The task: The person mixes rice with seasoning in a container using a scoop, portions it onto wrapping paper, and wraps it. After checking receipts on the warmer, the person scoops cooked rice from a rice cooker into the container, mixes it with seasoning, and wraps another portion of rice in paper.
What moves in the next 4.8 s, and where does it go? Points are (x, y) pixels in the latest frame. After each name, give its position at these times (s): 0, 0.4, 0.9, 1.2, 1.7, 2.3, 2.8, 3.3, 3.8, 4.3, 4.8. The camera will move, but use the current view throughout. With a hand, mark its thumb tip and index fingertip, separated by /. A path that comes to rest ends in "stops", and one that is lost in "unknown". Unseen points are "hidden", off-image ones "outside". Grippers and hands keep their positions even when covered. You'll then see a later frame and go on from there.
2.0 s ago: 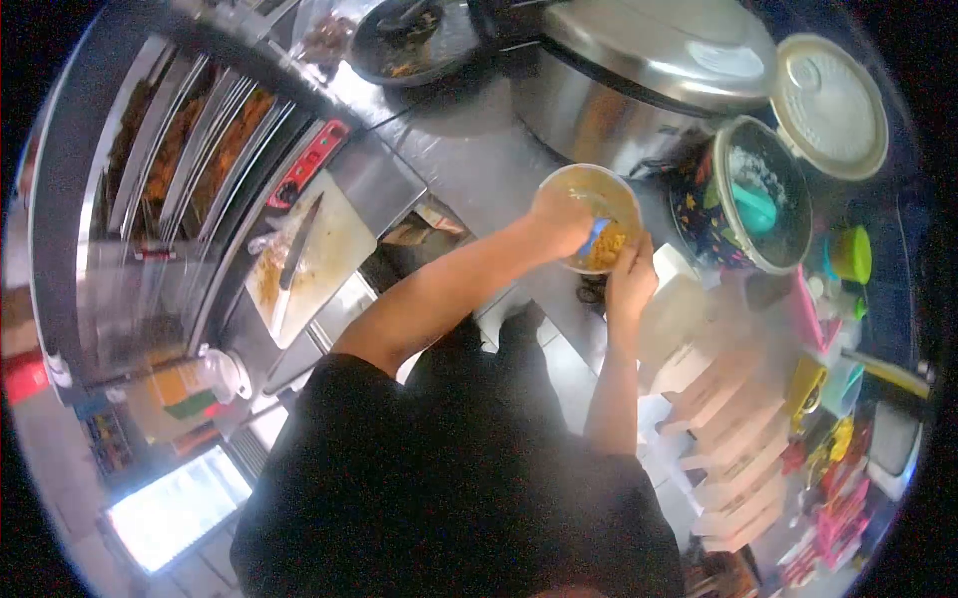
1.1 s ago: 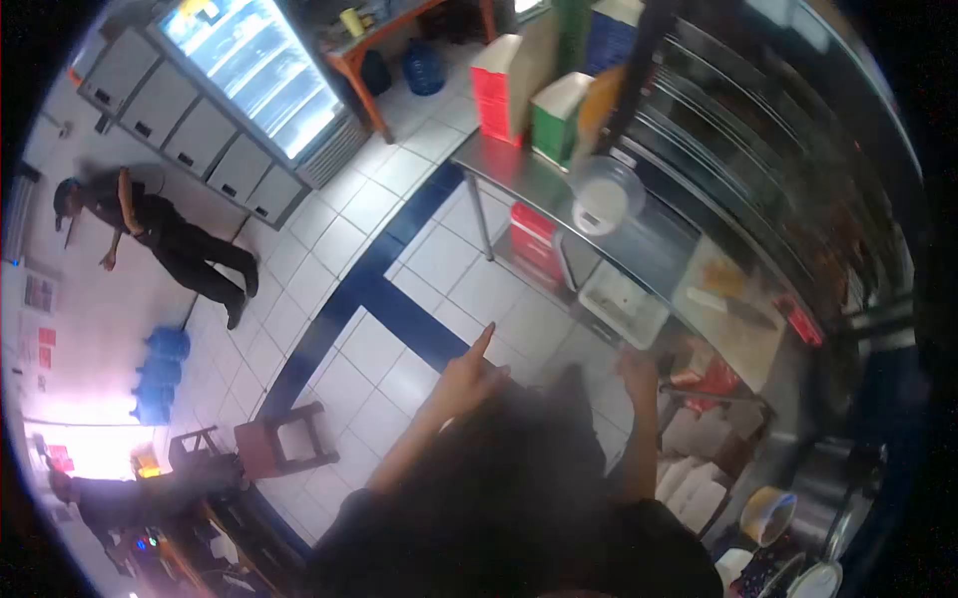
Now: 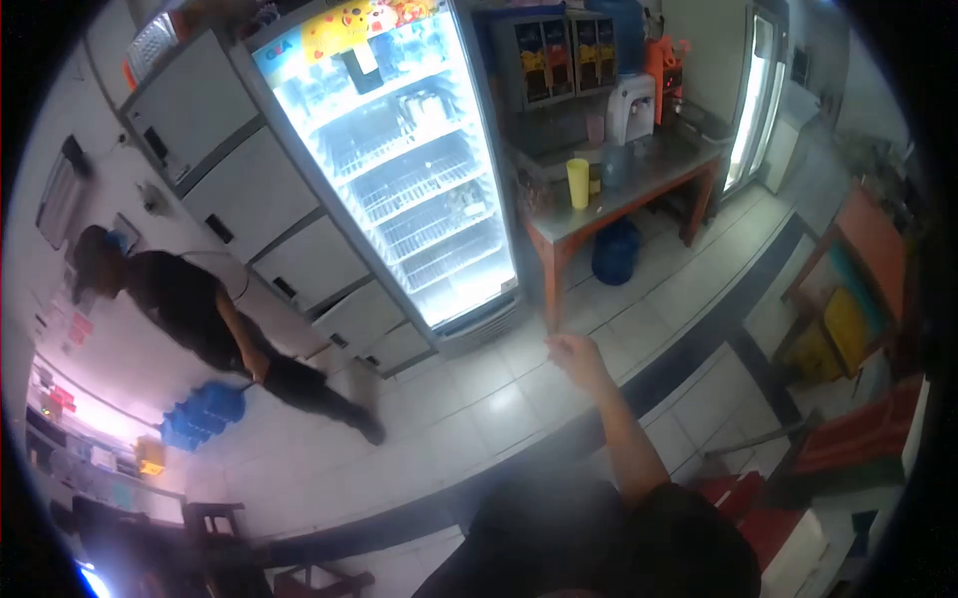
white wrapping paper with red print: hidden hidden hidden outside (442, 212) (404, 498) outside outside hidden hidden hidden
left hand: (464, 539)/(463, 536) (410, 356)/(399, 353) (488, 358)/(482, 362) (495, 347)/(487, 351) (442, 230)/(366, 247) (444, 509)/(450, 517) outside outside unknown
right hand: (550, 346)/(549, 345) (541, 39)/(545, 43) outside outside (403, 200)/(412, 213) (352, 524)/(358, 523) outside outside unknown

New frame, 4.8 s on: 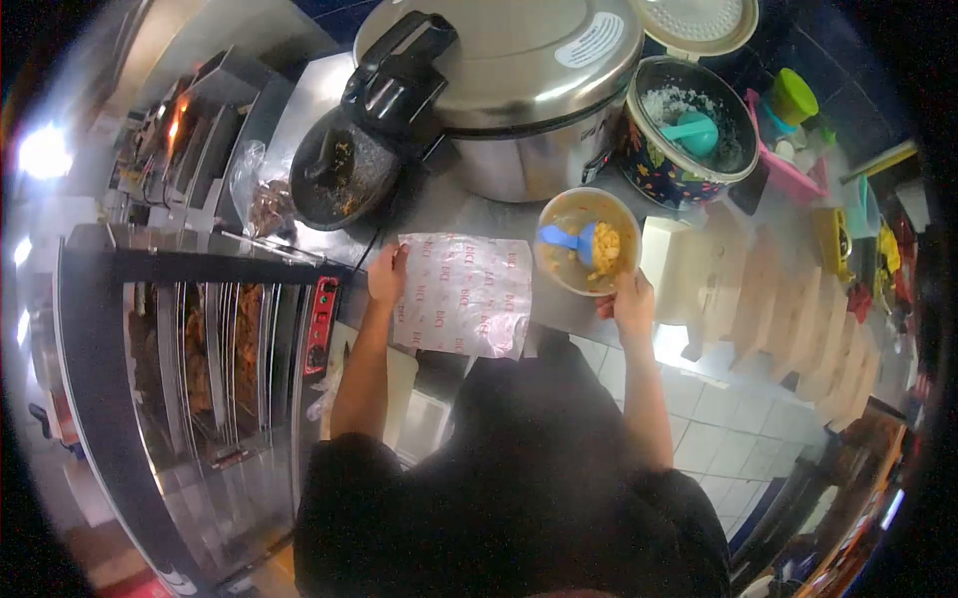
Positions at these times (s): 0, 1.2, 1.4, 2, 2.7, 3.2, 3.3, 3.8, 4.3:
round translucent plastic container: (587, 241) (568, 251) (566, 247) (606, 219) stops
blue plastic rice scoop: (570, 241) (576, 254) (584, 254) (462, 257) (458, 273) (471, 272) (477, 273) (489, 273) (484, 265)
white wrapping paper with red print: (463, 293) (503, 289) (503, 289) (503, 289) (472, 276) (447, 267) (455, 266) (472, 269) (475, 270)
left hand: (404, 243)/(398, 244) (563, 268)/(550, 255) (560, 265)/(541, 252) (454, 282)/(443, 285) (440, 292)/(434, 285) (443, 296)/(432, 269) (459, 304)/(452, 271) (473, 304)/(480, 273) (469, 298)/(462, 265)
right hand: (619, 265)/(610, 267) (610, 287)/(610, 272) (612, 283)/(613, 268) (637, 267)/(629, 261) (517, 305)/(529, 300) (486, 276)/(501, 290) (502, 280)/(515, 295) (528, 302)/(541, 286) (526, 335)/(515, 304)

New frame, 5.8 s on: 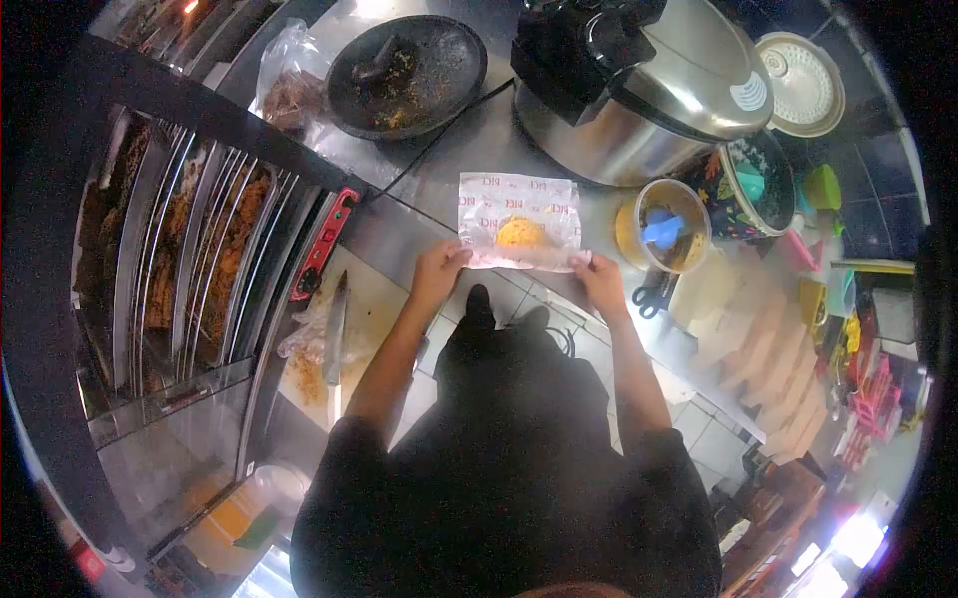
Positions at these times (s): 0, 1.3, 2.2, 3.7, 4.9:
white wrapping paper with red print: (518, 223) (533, 219) (521, 235) (525, 238) (547, 227)
left hand: (464, 248)/(462, 248) (524, 193)/(519, 175) (507, 245)/(516, 232) (496, 244)/(500, 225) (521, 231)/(520, 224)
right hand: (568, 264)/(570, 264) (515, 266)/(520, 234) (571, 237)/(565, 225) (551, 255)/(551, 237) (566, 235)/(550, 230)

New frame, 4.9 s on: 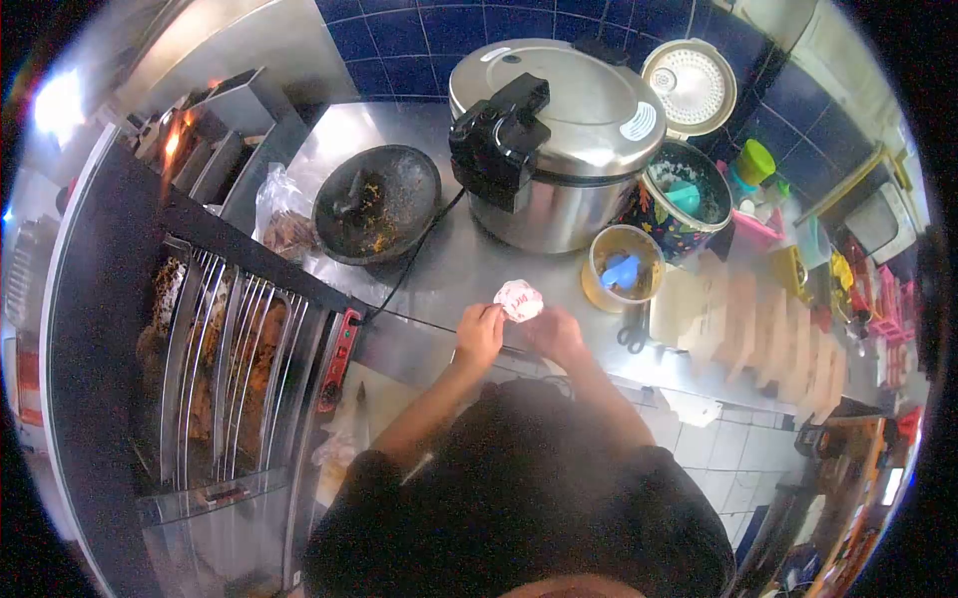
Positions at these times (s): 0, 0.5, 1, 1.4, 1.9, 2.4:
round translucent plastic container: (623, 268) (623, 268) (623, 268) (622, 268) (641, 298) (811, 245)
white wrapping paper with red print: (518, 300) (549, 322) (537, 308) (542, 309) (548, 301) (554, 293)
left hand: (499, 310)/(498, 305) (527, 328)/(540, 317) (540, 286)/(540, 291) (554, 297)/(532, 276) (554, 307)/(552, 279) (574, 299)/(563, 278)
right hand: (538, 304)/(525, 305) (565, 291)/(543, 299) (569, 299)/(550, 306) (643, 295)/(629, 308) (678, 328)/(656, 332) (832, 269)/(819, 273)

